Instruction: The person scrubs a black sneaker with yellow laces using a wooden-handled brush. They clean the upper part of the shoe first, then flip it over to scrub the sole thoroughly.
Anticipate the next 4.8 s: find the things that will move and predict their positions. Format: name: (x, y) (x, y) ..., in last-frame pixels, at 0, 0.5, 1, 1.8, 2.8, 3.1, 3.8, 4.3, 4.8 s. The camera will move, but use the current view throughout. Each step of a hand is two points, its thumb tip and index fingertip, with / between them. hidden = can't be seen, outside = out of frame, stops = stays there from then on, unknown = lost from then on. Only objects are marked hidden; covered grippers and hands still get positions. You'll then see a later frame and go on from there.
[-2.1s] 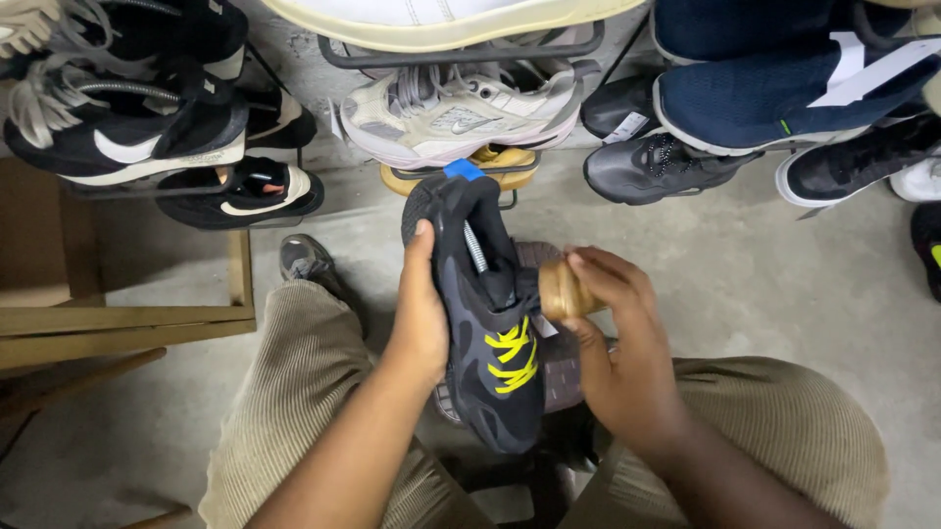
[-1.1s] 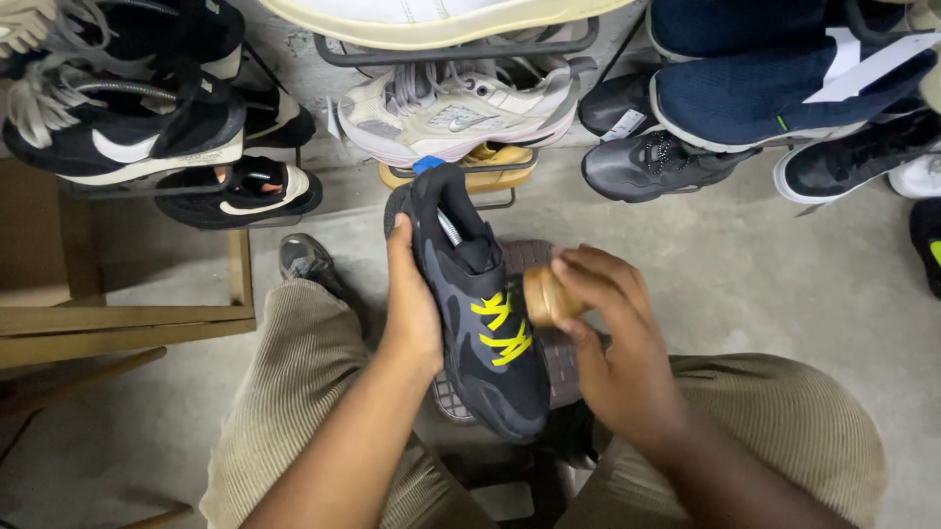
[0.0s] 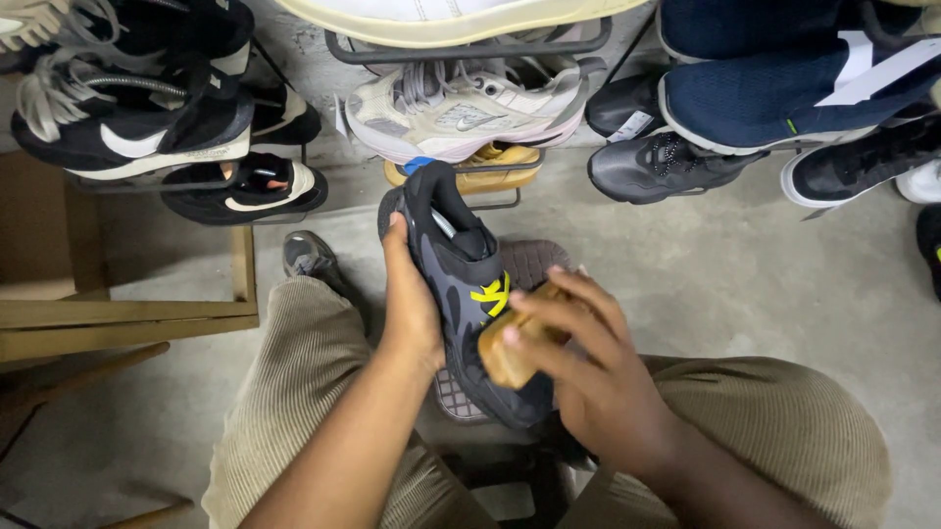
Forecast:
black sneaker with yellow laces: (465, 294) (462, 289) (462, 291) (458, 287) (442, 273) (437, 271) (433, 277) (431, 264) (426, 265)
wooden shoe brush: (525, 335) (535, 325) (549, 295) (554, 290) (530, 345) (513, 352) (483, 395) (532, 318) (529, 314)
left hand: (397, 218)/(460, 207) (386, 219)/(448, 211) (383, 223)/(446, 224) (373, 214)/(437, 230) (359, 207)/(429, 213) (355, 207)/(416, 213) (348, 208)/(423, 214) (333, 206)/(401, 201) (342, 214)/(400, 210)
right hand: (559, 339)/(510, 334) (571, 322)/(536, 314) (576, 321)/(551, 268) (589, 322)/(555, 262) (567, 343)/(528, 342) (553, 359)/(486, 354) (479, 422)/(454, 420) (585, 330)/(529, 300) (580, 343)/(523, 289)

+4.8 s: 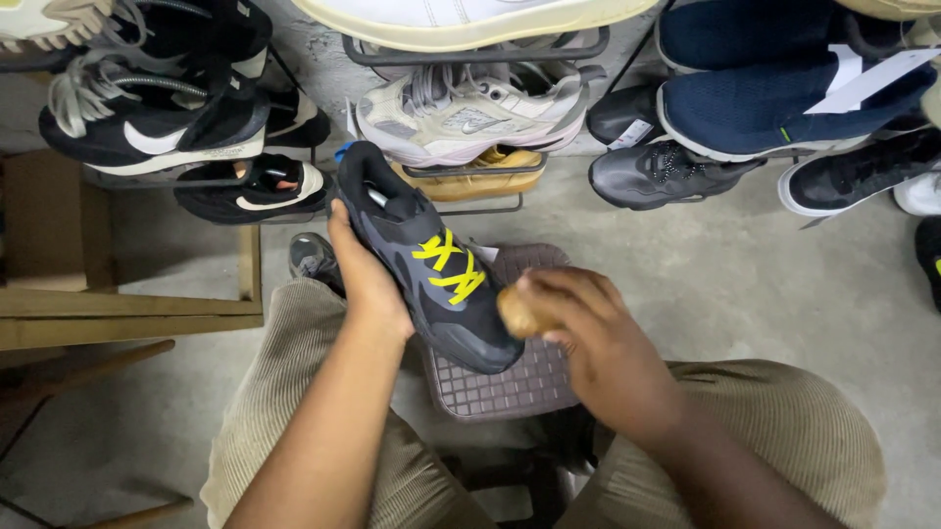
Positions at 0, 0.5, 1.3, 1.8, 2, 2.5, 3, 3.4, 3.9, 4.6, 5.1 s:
black sneaker with yellow laces: (429, 262) (435, 265) (457, 270) (502, 370) (517, 388) (544, 389) (548, 378) (530, 397) (516, 428) (516, 387) (510, 389)
wooden shoe brush: (529, 309) (499, 367) (571, 343) (594, 408) (607, 429) (636, 361) (637, 340) (612, 360) (582, 369) (586, 350) (547, 347)
left hand: (350, 210)/(405, 208) (370, 234)/(422, 236) (404, 251)/(458, 263) (454, 343)/(518, 356) (461, 372)/(506, 395) (441, 416)/(440, 394) (313, 514)/(285, 493) (448, 435)/(423, 401) (505, 402)/(499, 358) (470, 356)/(477, 337) (490, 353)/(497, 336)
right hand: (578, 338)/(523, 284) (511, 391)/(467, 392) (599, 353)/(570, 274) (519, 428)/(549, 370) (535, 438)/(578, 388) (592, 360)/(621, 331) (585, 341)/(613, 318) (559, 380)/(586, 325) (528, 371)/(552, 336) (585, 317)/(595, 314) (533, 360)/(541, 306)

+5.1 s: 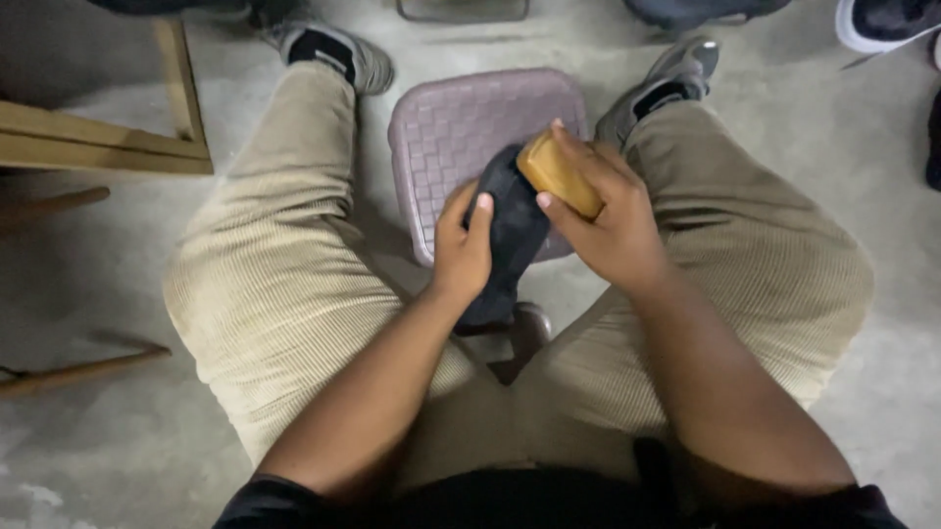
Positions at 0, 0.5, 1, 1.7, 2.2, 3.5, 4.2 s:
black sneaker with yellow laces: (504, 235) (510, 243) (512, 239) (512, 235) (503, 247) (667, 523) (615, 111)
wooden shoe brush: (559, 176) (556, 183) (565, 178) (567, 176) (563, 189) outside outside
left hand: (484, 193)/(492, 175) (493, 205)/(497, 183) (492, 209)/(493, 186) (490, 212)/(488, 186) (481, 217)/(485, 192) (593, 494)/(650, 311) (540, 38)/outside
right hand: (539, 193)/(557, 123) (536, 201)/(555, 135) (547, 193)/(569, 131) (552, 185)/(576, 127) (547, 202)/(566, 137) outside outside

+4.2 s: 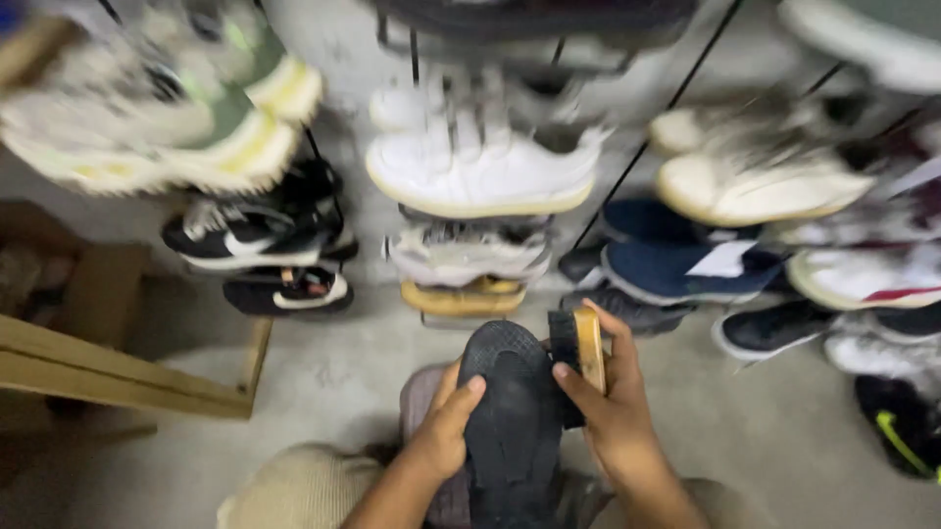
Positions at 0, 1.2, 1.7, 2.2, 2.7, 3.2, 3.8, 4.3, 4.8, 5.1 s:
black sneaker with yellow laces: (513, 420) (507, 419) (496, 414) (492, 396) (499, 393) (505, 436) (512, 457) (518, 450) (512, 444) (514, 441)
wooden shoe brush: (579, 357) (553, 365) (550, 365) (561, 370) (561, 365) (550, 362) (543, 371) (536, 371) (525, 374) (532, 371)
left hand: (474, 383)/(486, 355) (481, 365)/(513, 372) (496, 381)/(495, 366) (497, 384)/(497, 358) (492, 386)/(501, 360) (456, 379)/(488, 371) (468, 386)/(497, 399) (476, 372)/(503, 399) (470, 369)/(502, 385) (478, 369)/(509, 381)
right hand: (558, 365)/(586, 307) (541, 384)/(556, 341) (538, 385)/(550, 344) (549, 390)/(555, 349) (551, 388)/(556, 342) (543, 376)/(551, 334) (531, 389)/(538, 340) (527, 388)/(531, 343) (517, 392)/(523, 347) (524, 387)/(532, 343)

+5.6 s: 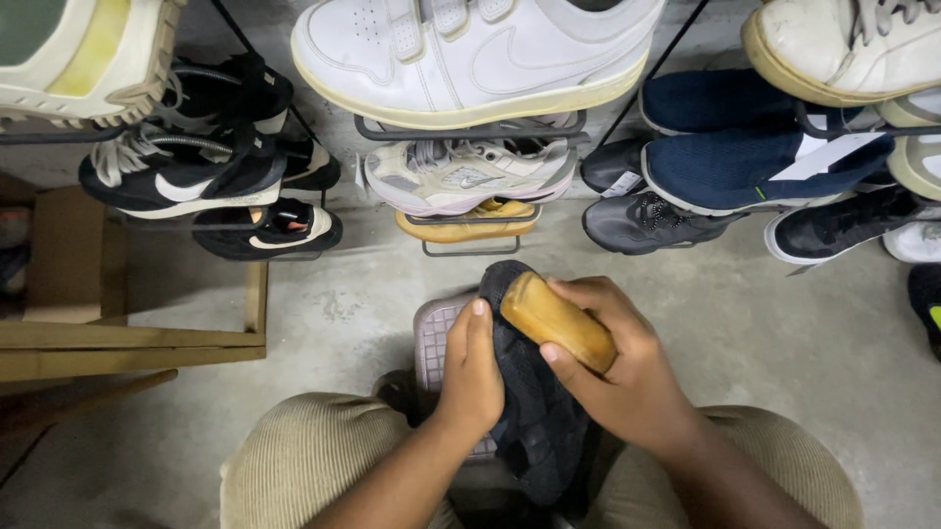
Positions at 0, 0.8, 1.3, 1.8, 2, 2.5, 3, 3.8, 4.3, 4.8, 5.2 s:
black sneaker with yellow laces: (535, 385) (522, 379) (524, 379) (518, 374) (519, 374) (525, 376) (534, 379) (546, 379) (540, 383) (530, 388) (541, 395)
wooden shoe brush: (557, 322) (545, 337) (553, 336) (545, 345) (549, 336) (555, 323) (567, 311) (584, 303) (590, 301) (595, 297) (591, 309)
left hand: (475, 301)/(515, 316) (453, 291)/(503, 302) (456, 292)/(501, 299) (451, 293)/(496, 310) (452, 292)/(500, 296) (458, 295)/(504, 299) (475, 298)/(514, 288) (519, 325)/(536, 304) (495, 320)/(528, 310) (465, 316)/(515, 310) (488, 321)/(526, 329)
right hand: (547, 346)/(553, 286) (535, 358)/(536, 301) (542, 358)/(541, 301) (533, 369)/(530, 312) (538, 359)/(541, 304) (545, 342)/(552, 286) (554, 330)/(570, 276) (568, 324)/(582, 266) (576, 320)/(586, 263) (578, 318)/(592, 261) (572, 331)/(585, 269)

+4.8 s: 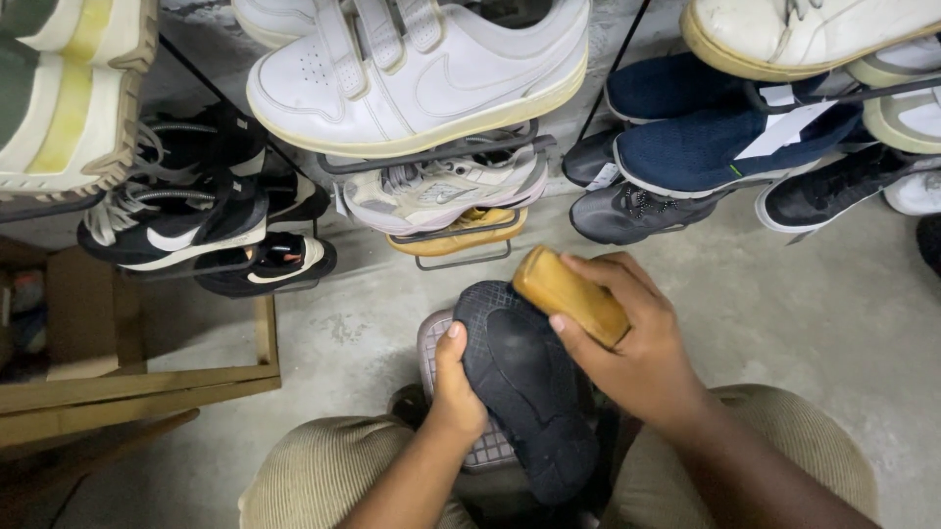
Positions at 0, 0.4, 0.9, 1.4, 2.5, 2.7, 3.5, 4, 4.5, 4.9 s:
black sneaker with yellow laces: (526, 389) (534, 396) (533, 397) (528, 393) (520, 383) (519, 381) (509, 371) stops
wooden shoe brush: (570, 295) (565, 307) (553, 325) (561, 314) (565, 303) (561, 307) (562, 306) (562, 305) (561, 306) (570, 297)
left hand: (455, 326)/(504, 315) (475, 329)/(513, 333) (477, 328)/(523, 319) (456, 324)/(521, 306) (430, 330)/(485, 306) (426, 329)/(479, 310) (405, 331)/(461, 301) (406, 334)/(459, 307) (411, 337)/(465, 311) (419, 335)/(473, 311)
right hand: (557, 317)/(563, 260) (551, 331)/(555, 270) (540, 352)/(541, 287) (546, 337)/(551, 277) (553, 321)/(558, 267) (549, 328)/(551, 270) (549, 325)/(555, 270) (551, 322)/(555, 270) (550, 327)/(552, 273) (556, 315)/(565, 259)

